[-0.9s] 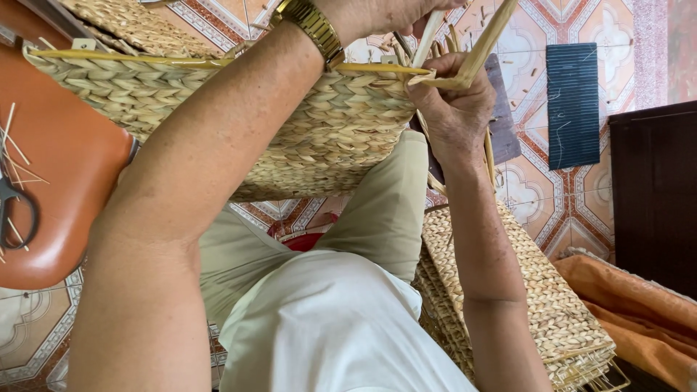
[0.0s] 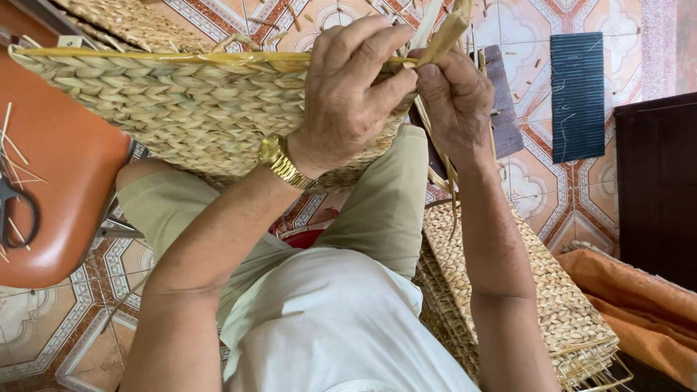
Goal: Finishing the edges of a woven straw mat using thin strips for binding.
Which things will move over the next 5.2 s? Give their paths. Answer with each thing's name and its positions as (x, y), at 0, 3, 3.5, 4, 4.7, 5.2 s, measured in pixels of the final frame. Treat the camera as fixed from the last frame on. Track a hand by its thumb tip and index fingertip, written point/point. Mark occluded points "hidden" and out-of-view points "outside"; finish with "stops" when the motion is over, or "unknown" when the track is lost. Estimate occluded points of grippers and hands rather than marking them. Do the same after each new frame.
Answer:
woven straw mat with yellow rim: (234, 111) (275, 124) (270, 125) (270, 126) (211, 108) (231, 120)
thin straw binding strip: (446, 35) hidden hidden (455, 27) (422, 28) (365, 166)
right hand: (420, 72)/(413, 61) (406, 69)/(414, 66) (400, 64)/(409, 56) (403, 69)/(413, 61) (438, 56)/(419, 79) (424, 61)/(421, 60)

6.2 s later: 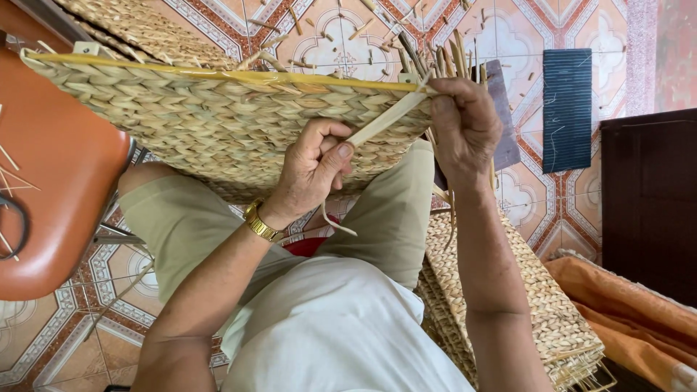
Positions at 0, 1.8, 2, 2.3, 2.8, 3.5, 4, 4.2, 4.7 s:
woven straw mat with yellow rim: (240, 122) (287, 139) (291, 136) (289, 148) (297, 146) (303, 148) (233, 128) (234, 132) (235, 136)
thin straw binding strip: (365, 133) hidden (469, 51) (469, 52) (468, 53) (467, 55) (456, 55) (455, 52) (445, 56)
right hand: (439, 99)/(438, 88) (416, 98)/(424, 93) (424, 99)/(429, 91) (417, 97)/(426, 90) (420, 99)/(428, 89) (420, 100)/(434, 88) (443, 101)/(429, 92) (442, 101)/(432, 97) (440, 99)/(437, 101)

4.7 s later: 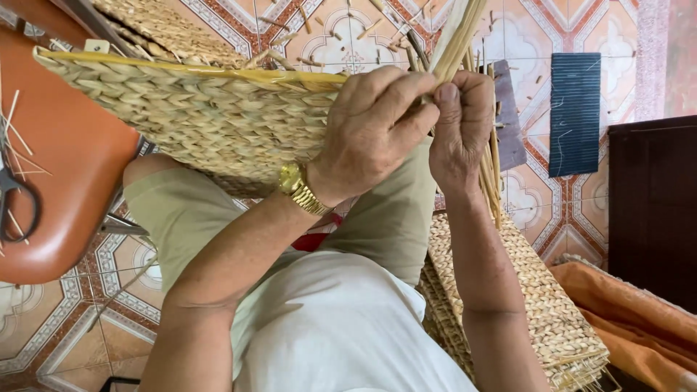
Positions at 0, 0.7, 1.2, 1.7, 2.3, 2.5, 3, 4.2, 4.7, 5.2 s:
woven straw mat with yellow rim: (240, 122) (245, 128) (244, 127) (244, 130) (347, 161) (289, 143) (287, 145) (312, 143) (303, 142) (301, 141)
thin straw binding strip: (455, 44) (372, 185) (372, 165) (401, 141) (421, 120) (398, 101) (264, 143) (492, 84) (495, 93) (513, 84)
left hand: (425, 125)/(436, 111) (372, 181)/(364, 145) (383, 163)/(383, 169) (375, 187)/(386, 148) (408, 58)/(409, 48) (384, 82)/(394, 81) (371, 127)/(377, 113) (470, 57)/(477, 43) (419, 104)/(413, 109) (430, 103)/(413, 93)
right hand: (449, 91)/(445, 93) (450, 112)/(451, 101) (447, 106)/(443, 113) (449, 101)/(437, 100) (441, 126)/(430, 124) (429, 133)/(422, 124) (417, 148)/(420, 130) (473, 103)/(469, 98) (489, 100)/(482, 102) (502, 94)/(493, 103)

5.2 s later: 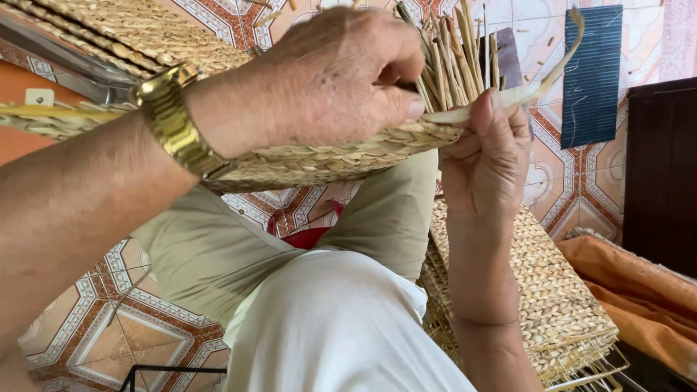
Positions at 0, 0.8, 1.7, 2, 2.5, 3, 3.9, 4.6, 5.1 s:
woven straw mat with yellow rim: (278, 167) (215, 145) (207, 146) (211, 150) (277, 158) (312, 177) (291, 169) (198, 142) (221, 135)
thin straw binding strip: (506, 98) (346, 245) (249, 175) (230, 116) (319, 78) (394, 76) (428, 75) (374, 75) (366, 131)
left hand: (411, 127)/(394, 114) (394, 167)/(396, 152) (110, 238)/(83, 206) (312, 232)/(317, 213) (242, 51)/(239, 26) (360, 46)/(374, 27) (424, 16)/(416, 23) (346, 124)/(328, 112) (348, 185)/(345, 187)
right hand: (495, 104)/(486, 115) (417, 130)/(425, 100) (389, 110)/(390, 100) (386, 101)/(393, 100) (384, 114)/(400, 96) (377, 101)/(403, 93) (396, 93)/(416, 88) (396, 98)/(399, 90) (407, 78)/(409, 83)

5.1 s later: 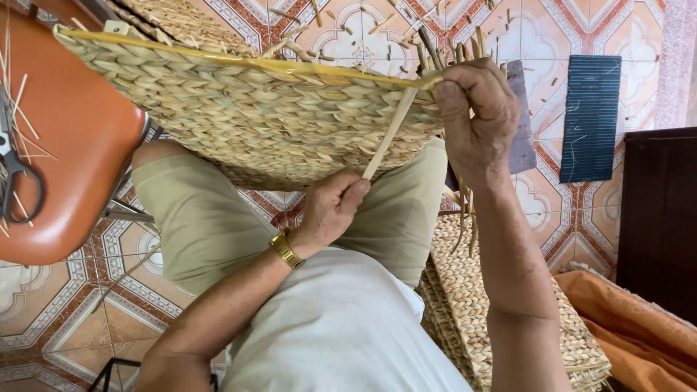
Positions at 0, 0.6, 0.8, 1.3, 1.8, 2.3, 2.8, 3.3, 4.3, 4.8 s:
woven straw mat with yellow rim: (259, 118) (253, 119) (253, 124) (255, 126) (253, 131) (256, 135) (262, 134) (269, 131) (207, 98) (306, 137)
thin straw binding strip: (389, 133) (381, 152) (374, 154) (377, 166) (375, 179) (375, 197) (375, 198) (376, 187) (422, 24) (451, 44)
left hand: (366, 182)/(363, 185) (384, 147)/(387, 149) (378, 149)/(377, 154) (377, 167)/(376, 171) (380, 177)/(378, 179) (373, 199)/(369, 200) (376, 203)/(372, 204) (374, 195)/(371, 195) (437, 98)/(474, 105) (424, 10)/(414, 7)
right hand: (439, 82)/(440, 88) (434, 87)/(438, 85) (428, 102)/(435, 92) (433, 115)/(461, 90) (428, 123)/(442, 119) (427, 152)/(449, 138) (416, 140)/(441, 134) (420, 129)/(450, 86) (412, 95)/(421, 92) (401, 100)/(416, 89)

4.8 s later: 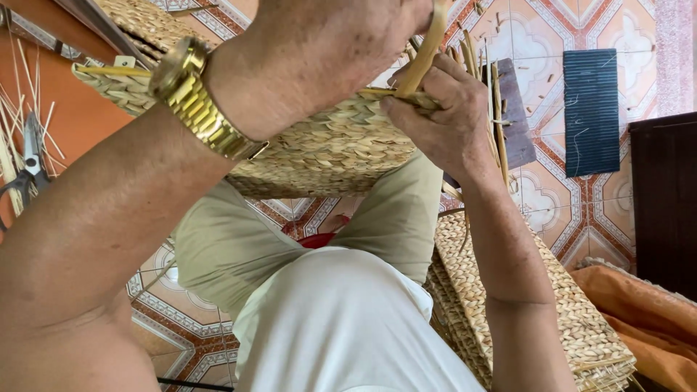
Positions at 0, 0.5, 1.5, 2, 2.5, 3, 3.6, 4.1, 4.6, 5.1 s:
woven straw mat with yellow rim: (300, 147) (289, 138) (298, 157) (239, 126) (254, 132) (249, 135) (288, 140) (288, 149) (295, 147) (294, 148)
thin straw binding strip: (427, 49) (418, 44) (408, 56) (406, 52) (368, 147) (368, 163) (394, 38) (418, 50) (425, 50) (416, 70)
left hand: (398, 20)/(388, 18) (397, 11)/(390, 5) (401, 56)/(388, 24) (387, 114)/(383, 110) (360, 210)/(354, 207) (362, 238)/(352, 236) (381, 41)/(403, 10) (387, 26)/(395, 27) (401, 33)/(391, 28) (408, 49)/(400, 46)
right hand: (388, 105)/(401, 93) (399, 92)/(400, 85) (403, 105)/(405, 100) (417, 87)/(407, 87) (417, 86)/(421, 80) (402, 90)/(398, 88) (397, 100)/(401, 95) (395, 101)/(400, 91) (397, 93)/(412, 99) (392, 99)/(407, 98)

